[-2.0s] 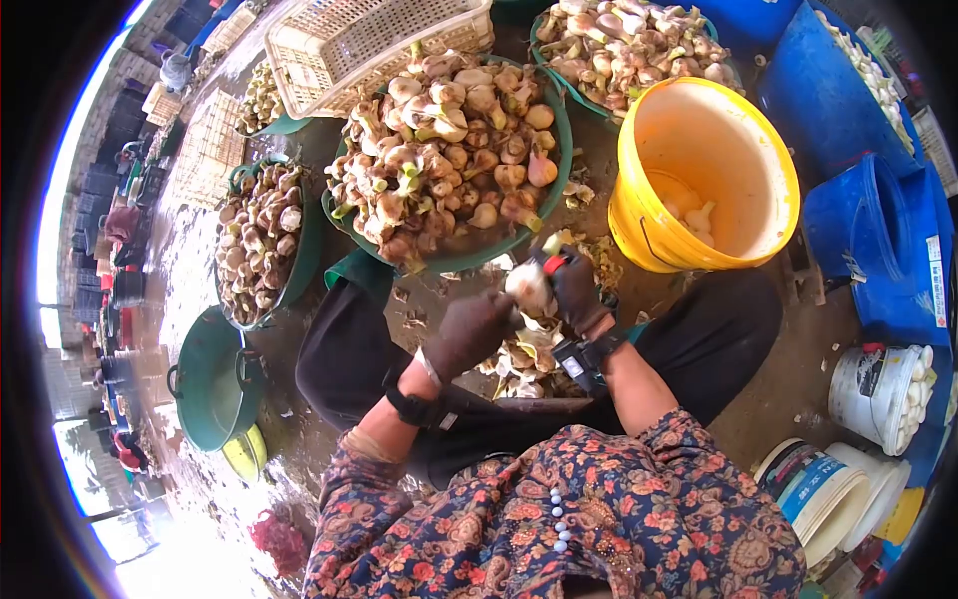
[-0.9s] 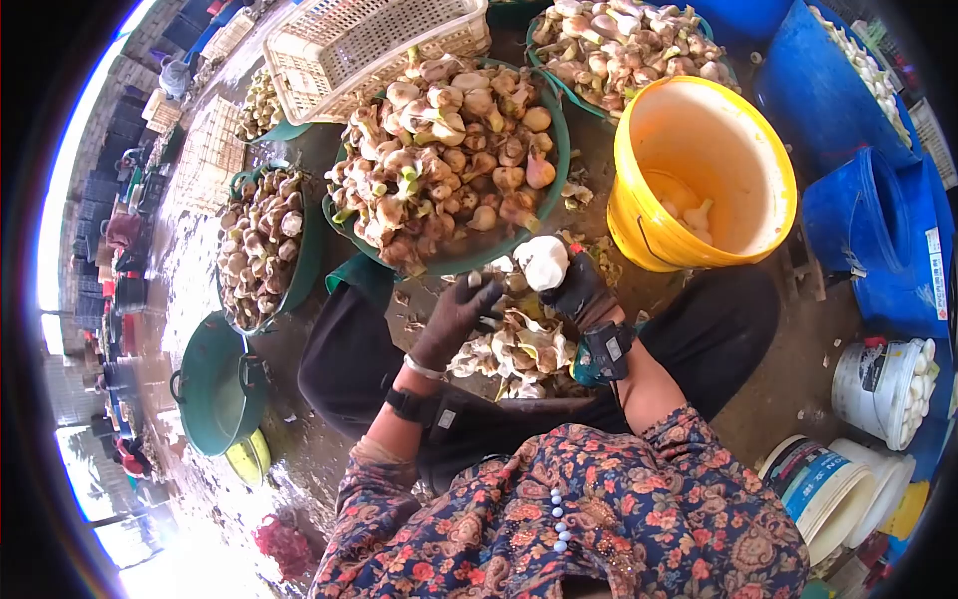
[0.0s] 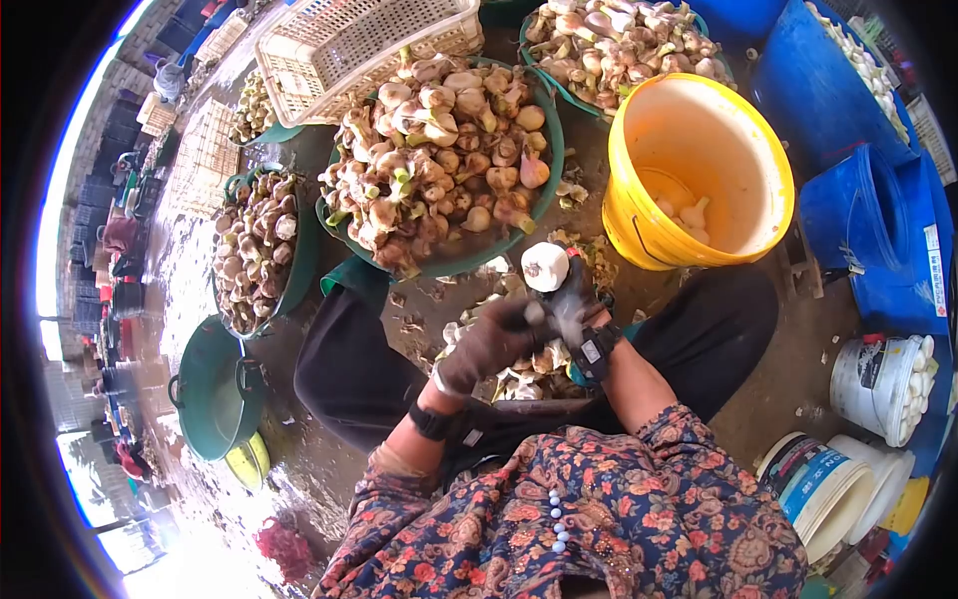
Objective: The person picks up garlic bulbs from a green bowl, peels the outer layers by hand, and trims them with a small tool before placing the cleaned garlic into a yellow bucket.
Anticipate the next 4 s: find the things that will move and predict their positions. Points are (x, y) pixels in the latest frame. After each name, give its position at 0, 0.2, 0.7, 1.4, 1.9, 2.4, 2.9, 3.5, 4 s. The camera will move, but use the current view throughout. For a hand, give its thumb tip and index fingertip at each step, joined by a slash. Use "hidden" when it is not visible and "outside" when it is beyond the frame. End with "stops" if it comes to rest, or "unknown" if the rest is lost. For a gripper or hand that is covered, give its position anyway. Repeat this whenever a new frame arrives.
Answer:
small tool with red band: hidden hidden hidden (535, 263) (535, 274) (528, 281) (512, 298) (547, 266) (550, 265)
garlic bulb: (545, 267) (546, 265) (545, 253) (648, 176) (648, 176) (648, 176) (648, 176) hidden hidden
garlic bulb: hidden hidden hidden (498, 259) (496, 269) (503, 277) (478, 278) (517, 288) (525, 279)
left hand: (546, 329)/(542, 320) (527, 340)/(518, 329) (483, 281)/(468, 273) (514, 268)/(499, 247) (511, 283)/(498, 266) (511, 298)/(505, 285) (469, 280)/(481, 271) (494, 294)/(491, 279) (476, 326)/(469, 307)
right hand: (554, 255)/(539, 250) (570, 246)/(538, 245) (587, 227)/(553, 221) (522, 245)/(519, 268) (520, 260)/(513, 276) (515, 267)/(513, 278) (500, 287)/(500, 269) (531, 253)/(518, 258) (536, 253)/(524, 271)

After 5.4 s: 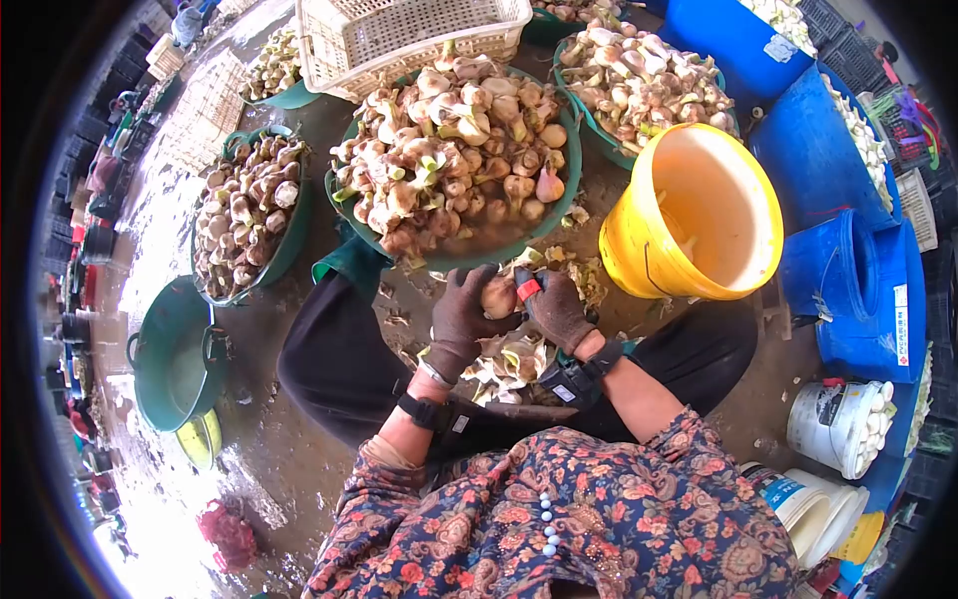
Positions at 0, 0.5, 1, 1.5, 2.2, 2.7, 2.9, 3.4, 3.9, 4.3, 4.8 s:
small tool with red band: (528, 289) (562, 284) (555, 316) (563, 282) (652, 216) (578, 244) (564, 258) (572, 273) (555, 308) (543, 308) (605, 260)
garlic bulb: (498, 295) (519, 290) (505, 307) (507, 291) (739, 181) (687, 253) stops
garlic bulb: (518, 187) (518, 187) (518, 187) (518, 187) (518, 187) (539, 214) (531, 247) (534, 269) (527, 288) (512, 278) (573, 264)
left hand: (516, 317)/(491, 267) (525, 316)/(501, 267) (498, 311)/(499, 291) (472, 310)/(474, 286) (526, 206)/(501, 198) (538, 229)/(537, 202) (547, 261)/(535, 236) (530, 282)/(529, 257) (524, 296)/(522, 277) (508, 289)/(513, 275) (466, 382)/(464, 365)
right hand: (518, 274)/(531, 289) (546, 275)/(518, 276) (526, 310)/(518, 283) (546, 267)/(534, 276) (652, 198)/(605, 208) (576, 225)/(548, 253) (555, 238)/(550, 265) (565, 251)/(547, 275) (539, 296)/(537, 277) (534, 293)/(534, 269) (598, 250)/(575, 254)

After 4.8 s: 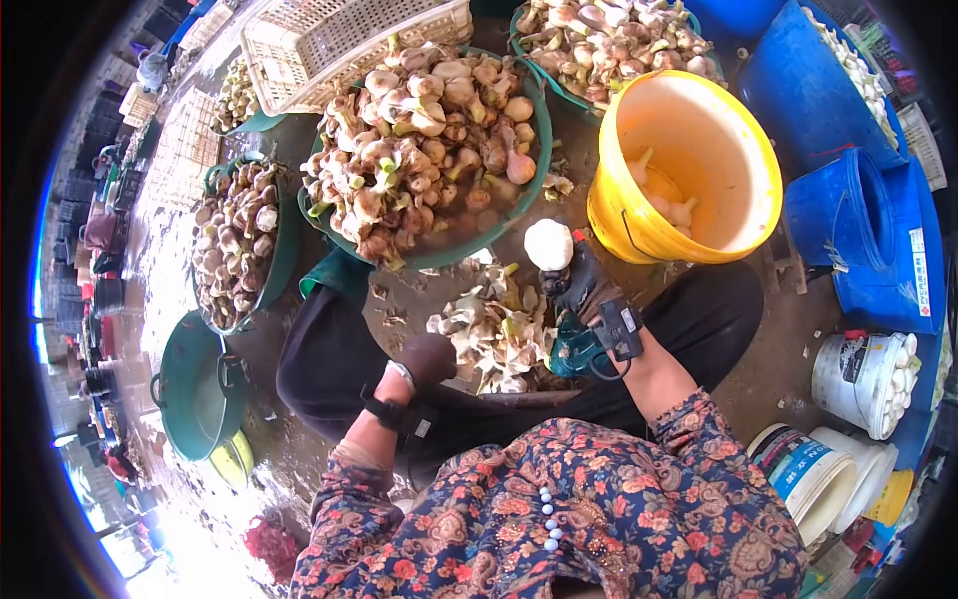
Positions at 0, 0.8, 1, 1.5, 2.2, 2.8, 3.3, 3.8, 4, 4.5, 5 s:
small tool with red band: (579, 237) (585, 212) (557, 225) (541, 257) (538, 265) (517, 308) (567, 240) (564, 245) (553, 244) (548, 243) (542, 263)
garlic bulb: (548, 244) (663, 155) (663, 155) hidden hidden hidden hidden hidden hidden hidden hidden
pinkish garlic bulb: (519, 166) (524, 164) (526, 220) (509, 264) (515, 273) (492, 273) (530, 254) (383, 91) outside hidden hidden
garlic bulb: hidden hidden hidden hidden hidden hidden hidden hidden (496, 116) (520, 236) (500, 258)
left hand: (456, 379)/(453, 361) (536, 172)/(514, 165) (535, 236)/(523, 208) (520, 288)/(507, 248) (510, 283)/(480, 234) (480, 302)/(473, 269) (470, 384)/(469, 355) (418, 145)/(427, 135) (506, 126)/(487, 108) (532, 255)/(515, 217) (519, 276)/(508, 254)
right hand: (570, 227)/(545, 235) (576, 193)/(560, 215) (546, 210)/(554, 230) (524, 240)/(527, 263) (519, 260)/(516, 265) (507, 293)/(492, 256) (561, 220)/(551, 246) (554, 224)/(536, 250) (547, 225)/(531, 248) (538, 226)/(540, 245) (526, 249)/(523, 264)

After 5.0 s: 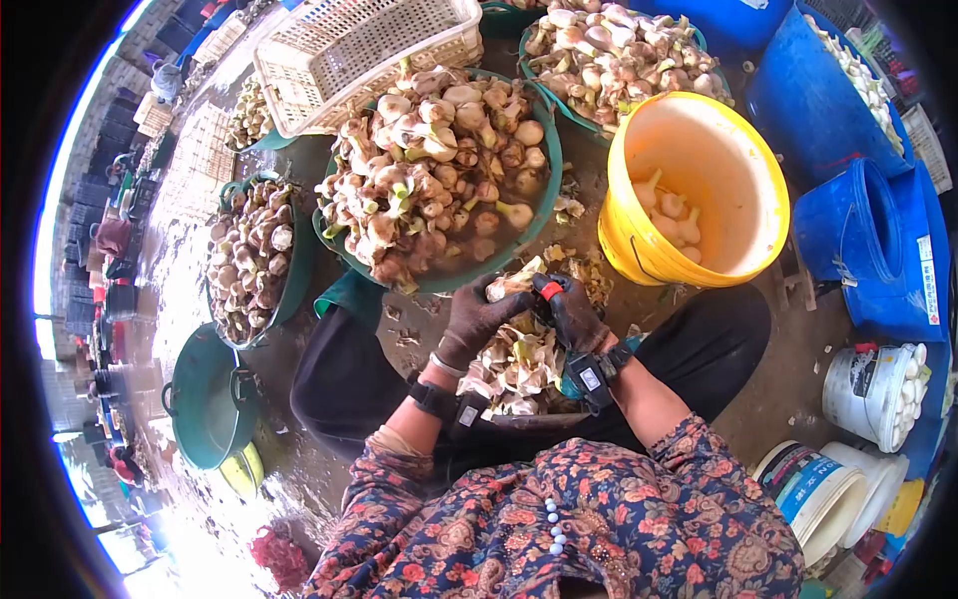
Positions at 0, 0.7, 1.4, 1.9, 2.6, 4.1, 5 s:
small tool with red band: (551, 289) (543, 291) (544, 299) (535, 324) (539, 325) (579, 280) (565, 275)
garlic bulb: (510, 285) (531, 307) (523, 309) (508, 300) (510, 312) (549, 282) (292, 31)
left hand: (529, 303)/(518, 280) (522, 319)/(524, 306) (513, 318)/(506, 300) (489, 301)/(490, 293) (505, 321)/(496, 314) (444, 357)/(450, 349) (447, 139)/(452, 118)
right hand: (536, 276)/(532, 290) (529, 290)/(528, 305) (529, 293)/(513, 313) (511, 316)/(505, 299) (513, 319)/(503, 308) (564, 268)/(547, 278) (560, 261)/(540, 277)

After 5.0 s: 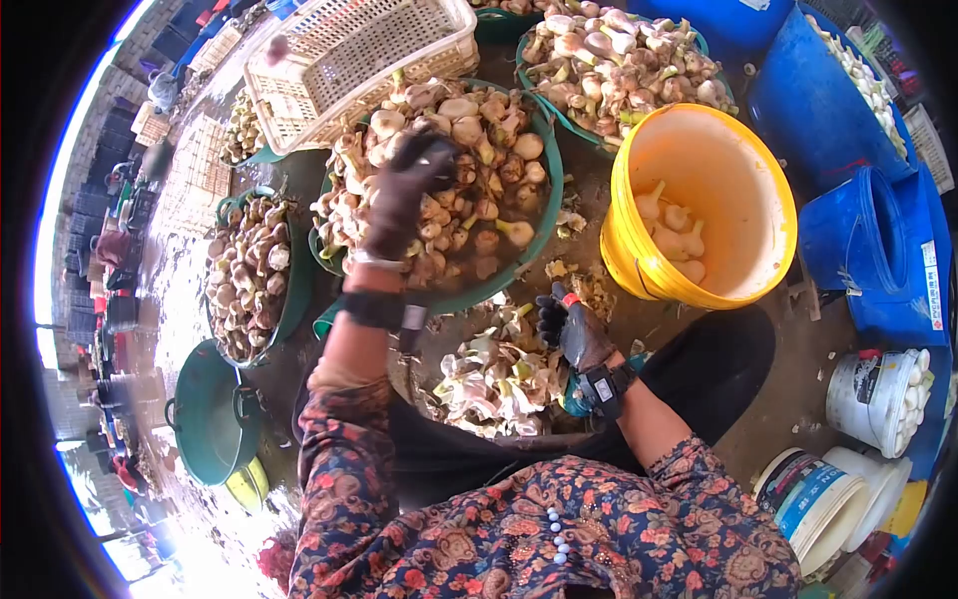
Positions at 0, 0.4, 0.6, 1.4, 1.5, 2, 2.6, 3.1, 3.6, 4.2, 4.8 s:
small tool with red band: (567, 299) (572, 295) (563, 295) (540, 327) (542, 330) (542, 322) (540, 324) (580, 294) (543, 136) (534, 309) (552, 318)
garlic bulb: (277, 48) (302, 87) hidden hidden hidden hidden hidden hidden hidden hidden hidden
garlic bulb: (518, 232) (519, 233) (528, 289) (511, 325) (505, 322) (525, 338) (502, 329) (550, 305) (447, 119) hidden hidden
garlic bulb: hidden hidden hidden hidden hidden hidden hidden hidden hidden (510, 311) (525, 330)
left hand: (442, 165)/(447, 141) (527, 244)/(526, 222) (517, 292)/(514, 273) (527, 340)/(506, 311) (515, 333)/(510, 317) (520, 342)/(503, 305) (479, 348)/(474, 329) (477, 373)/(471, 348) (508, 236)/(487, 225) (522, 333)/(507, 296) (515, 329)/(495, 298)
right hand: (562, 285)/(542, 302) (565, 279)/(542, 298) (557, 275)/(530, 297) (529, 312)/(531, 318) (529, 313)/(528, 319) (530, 308)/(519, 315) (522, 316)/(519, 309) (573, 287)/(545, 290) (537, 124)/(502, 133) (521, 293)/(531, 301) (544, 301)/(539, 332)

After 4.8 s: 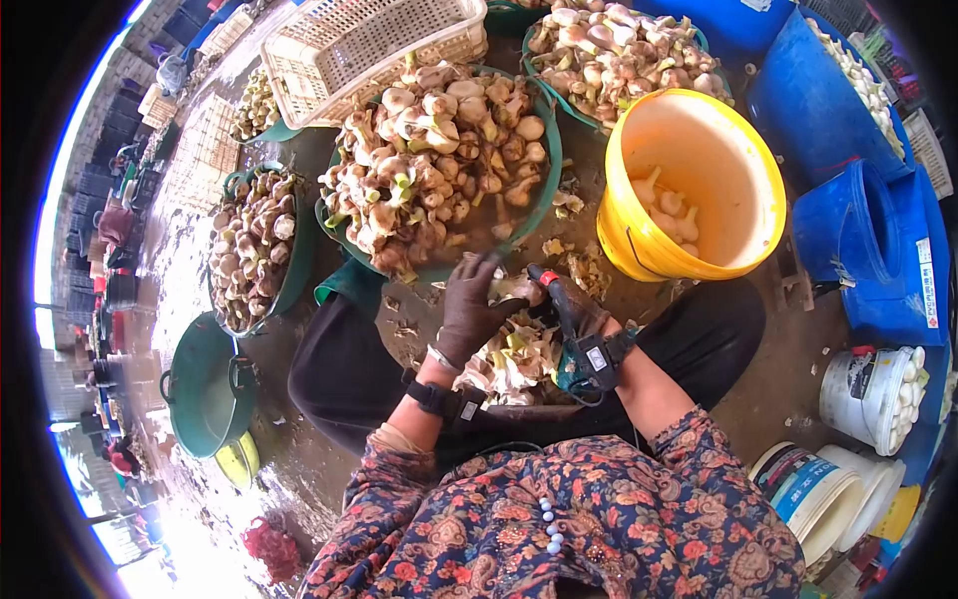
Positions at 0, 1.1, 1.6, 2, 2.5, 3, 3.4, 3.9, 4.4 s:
small tool with red band: (546, 279) (572, 260) (574, 270) (559, 239) (549, 218) (541, 258) (534, 285) (548, 277) (542, 290)
garlic bulb: (519, 289) (544, 270) (551, 281) (529, 251) hidden hidden hidden hidden hidden
garlic bulb: hidden hidden hidden hidden (499, 216) (510, 278) (506, 293) (501, 282) (521, 298)
left hand: (510, 287)/(492, 256) (498, 378)/(497, 352) (496, 319)/(501, 318) (497, 242)/(480, 238) (514, 220)/(506, 215) (520, 291)/(516, 267) (524, 310)/(505, 279) (509, 295)/(513, 278) (511, 306)/(507, 296)
right hand: (539, 262)/(533, 292) (560, 245)/(547, 258) (564, 262)/(544, 270) (548, 223)/(529, 228) (536, 197)/(538, 225) (527, 243)/(527, 261) (519, 271)/(533, 291) (532, 264)/(519, 290) (523, 285)/(518, 291)

